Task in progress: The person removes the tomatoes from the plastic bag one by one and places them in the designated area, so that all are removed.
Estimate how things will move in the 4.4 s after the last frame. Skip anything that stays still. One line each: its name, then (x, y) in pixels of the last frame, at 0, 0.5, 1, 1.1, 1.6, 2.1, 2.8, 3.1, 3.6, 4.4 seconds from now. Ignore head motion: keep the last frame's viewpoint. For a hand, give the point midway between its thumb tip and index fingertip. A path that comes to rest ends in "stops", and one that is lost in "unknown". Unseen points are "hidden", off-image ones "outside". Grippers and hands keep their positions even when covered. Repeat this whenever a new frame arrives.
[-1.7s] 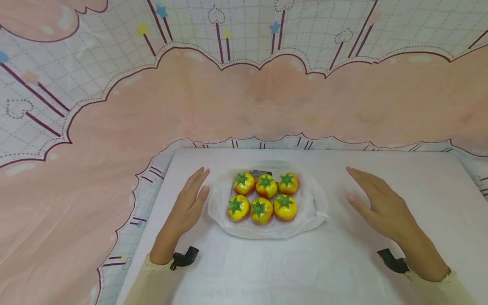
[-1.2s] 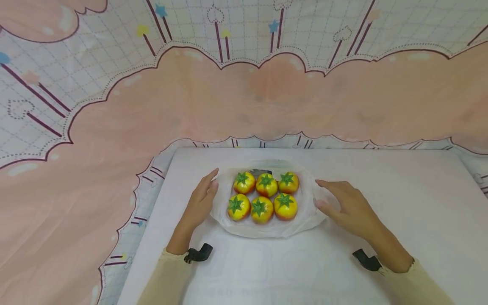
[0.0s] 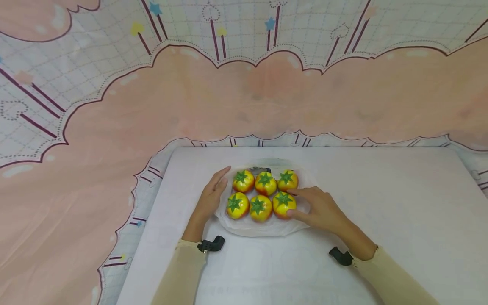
yellow-red tomato: (284, 205) (284, 204) (284, 204) (284, 204) (286, 205) (289, 204) (296, 201) (299, 199) (307, 194) (316, 190)
right hand: (282, 203) (280, 204) (280, 205) (280, 206) (282, 205) (286, 206) (293, 202) (296, 200) (303, 193) (310, 190)

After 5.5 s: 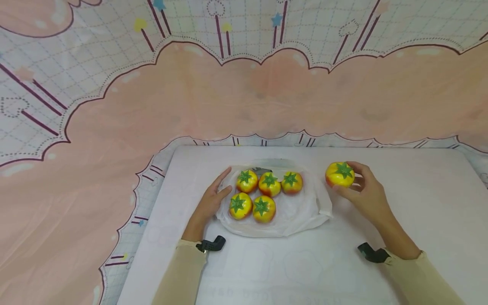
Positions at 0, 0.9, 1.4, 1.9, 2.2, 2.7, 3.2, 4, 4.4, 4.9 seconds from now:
right hand: (336, 174) (338, 174) (332, 175) (333, 177) (333, 177) (333, 178) (334, 177) (339, 176) (340, 173) (324, 176)

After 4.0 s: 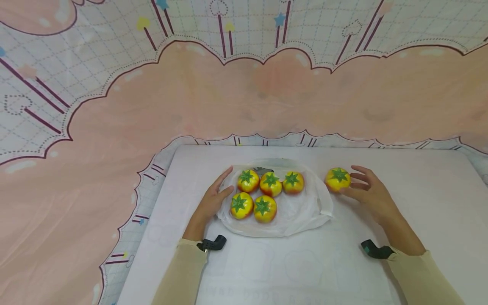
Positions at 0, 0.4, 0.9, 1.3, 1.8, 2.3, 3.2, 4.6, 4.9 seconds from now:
right hand: (340, 177) (342, 173) (325, 176) (313, 179) (302, 181) (295, 181) (289, 179) (284, 179) (285, 179)

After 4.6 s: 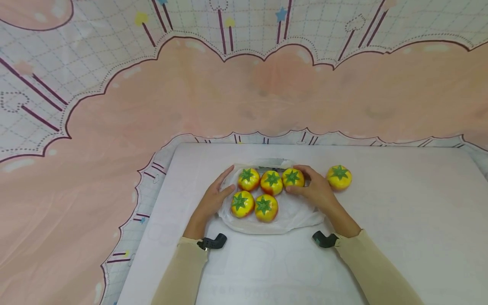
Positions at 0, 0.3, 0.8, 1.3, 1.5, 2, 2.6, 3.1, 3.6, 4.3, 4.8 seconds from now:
yellow-red tomato: (294, 180) (294, 180) (296, 179) (301, 178) (304, 177) (312, 176) (323, 177) (335, 178) (351, 177) (365, 173) (374, 173)
right hand: (285, 177) (286, 178) (289, 176) (293, 175) (296, 174) (305, 173) (317, 173) (328, 174) (347, 172) (361, 167) (370, 164)

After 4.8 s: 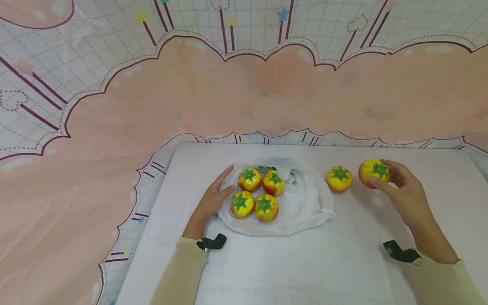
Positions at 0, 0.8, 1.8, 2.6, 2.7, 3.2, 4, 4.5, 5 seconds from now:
yellow-red tomato: (374, 174) (375, 177) (369, 180) (368, 181) stops
right hand: (370, 165) (370, 168) (364, 173) stops

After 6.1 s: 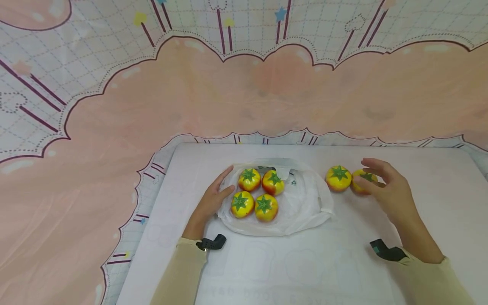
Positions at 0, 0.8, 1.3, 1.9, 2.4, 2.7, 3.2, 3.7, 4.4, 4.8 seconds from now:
right hand: (354, 166) (315, 171) (295, 175) (278, 177) (270, 177) (268, 177) (266, 178) stops

